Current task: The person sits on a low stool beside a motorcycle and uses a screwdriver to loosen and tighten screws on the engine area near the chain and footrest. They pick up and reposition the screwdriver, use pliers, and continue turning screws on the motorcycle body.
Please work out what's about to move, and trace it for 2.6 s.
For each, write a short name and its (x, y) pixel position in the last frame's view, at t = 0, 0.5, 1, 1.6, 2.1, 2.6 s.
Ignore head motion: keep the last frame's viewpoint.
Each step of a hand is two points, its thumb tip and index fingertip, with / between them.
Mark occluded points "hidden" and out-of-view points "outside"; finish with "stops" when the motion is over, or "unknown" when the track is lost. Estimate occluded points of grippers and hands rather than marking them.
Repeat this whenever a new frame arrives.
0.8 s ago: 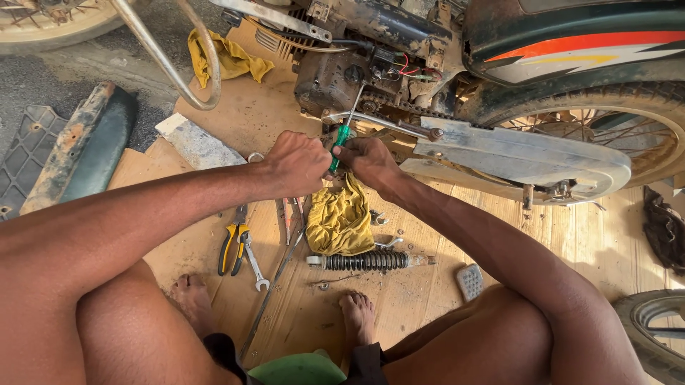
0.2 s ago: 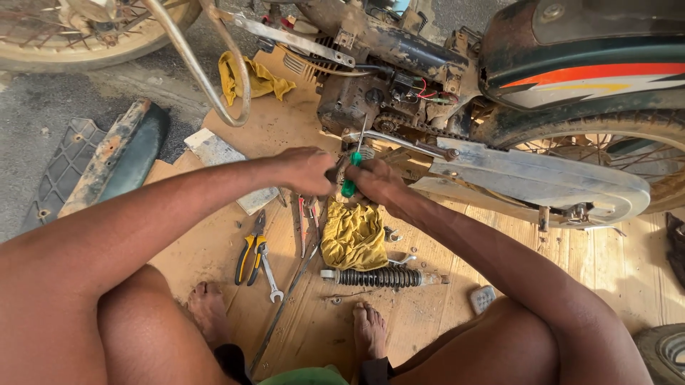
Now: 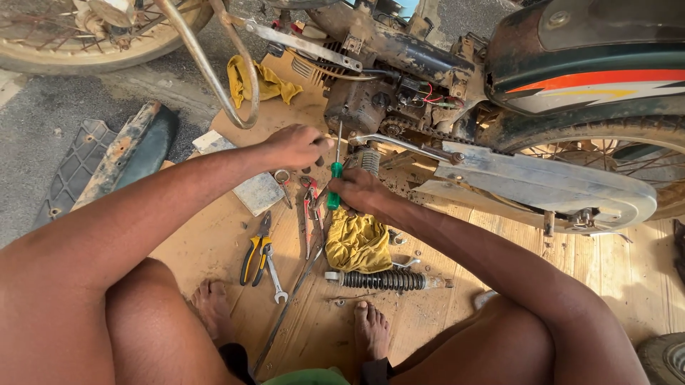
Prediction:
green-handled screwdriver: (337, 168) (331, 157) (331, 158) (340, 141) (321, 182) (316, 172)
left hand: (331, 146)/(311, 158) (341, 150)/(330, 133) (341, 151)/(329, 135) (338, 139)/(321, 148) (321, 161)/(302, 172) (324, 179)/(311, 178)
right hand: (331, 183)/(333, 193) (323, 170)/(325, 181) (323, 171)/(325, 183) (335, 153)/(334, 162) (317, 187)/(322, 201) (313, 187)/(310, 195)

